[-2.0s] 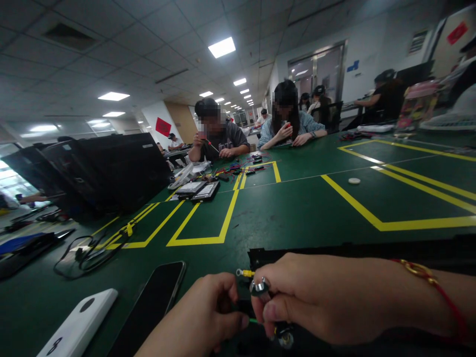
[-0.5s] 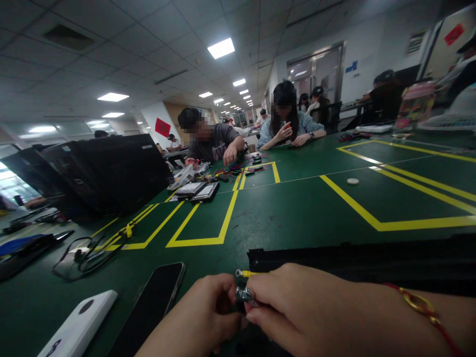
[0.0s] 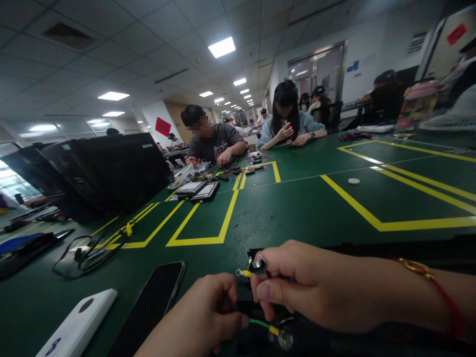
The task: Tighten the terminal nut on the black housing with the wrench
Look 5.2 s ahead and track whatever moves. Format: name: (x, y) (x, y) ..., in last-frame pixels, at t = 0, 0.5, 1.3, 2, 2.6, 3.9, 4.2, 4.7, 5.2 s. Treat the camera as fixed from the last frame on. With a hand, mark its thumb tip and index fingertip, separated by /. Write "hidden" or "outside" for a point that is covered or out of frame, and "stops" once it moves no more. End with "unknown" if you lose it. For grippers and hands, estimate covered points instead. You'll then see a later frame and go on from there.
small silver wrench: (261, 272) (254, 305) (255, 303) (251, 311) (244, 300) (254, 305) (254, 306) (256, 319) (254, 311)
left hand: (244, 322)/(247, 313) (246, 322)/(245, 314) (241, 323)/(241, 314) (243, 326)/(241, 310) (254, 322)/(251, 302) (247, 318)/(245, 311) (245, 325)/(242, 315) (244, 322)/(243, 315) (245, 319)/(246, 312)
right hand: (259, 290)/(266, 309) (271, 323)/(270, 345) (270, 322)/(269, 340) (266, 333)/(267, 329) (258, 321)/(258, 317) (272, 323)/(272, 344) (271, 324)/(271, 345) (276, 338)/(273, 356) (275, 329)/(272, 347)

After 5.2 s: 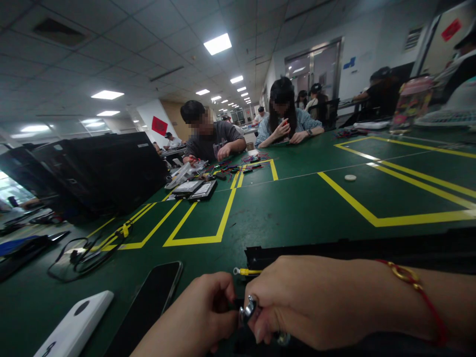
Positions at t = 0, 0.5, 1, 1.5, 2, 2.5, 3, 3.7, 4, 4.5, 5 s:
small silver wrench: (249, 309) (248, 312) (245, 289) (262, 279) (259, 284) (258, 285) (257, 268) (259, 300) (258, 318) (248, 347) (235, 346)
right hand: (270, 327)/(266, 346) (269, 331)/(266, 346) (253, 313)/(262, 322) (273, 307)/(268, 312) (269, 314)/(265, 314) (265, 323)/(263, 311) (256, 300)/(258, 300) (272, 325)/(270, 335) (280, 337)/(269, 347) outside outside/(279, 355)

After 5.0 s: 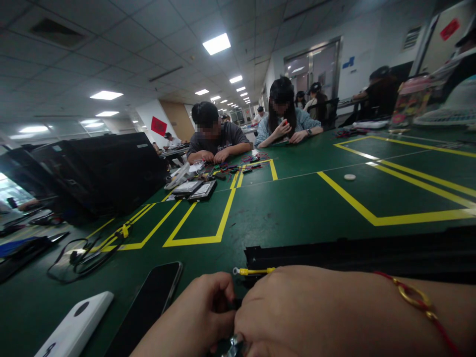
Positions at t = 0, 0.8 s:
small silver wrench: (235, 346) (252, 275)
left hand: (236, 323)/(234, 308) (242, 318)/(244, 309)
right hand: outside/(278, 355) (260, 298)/(268, 303)

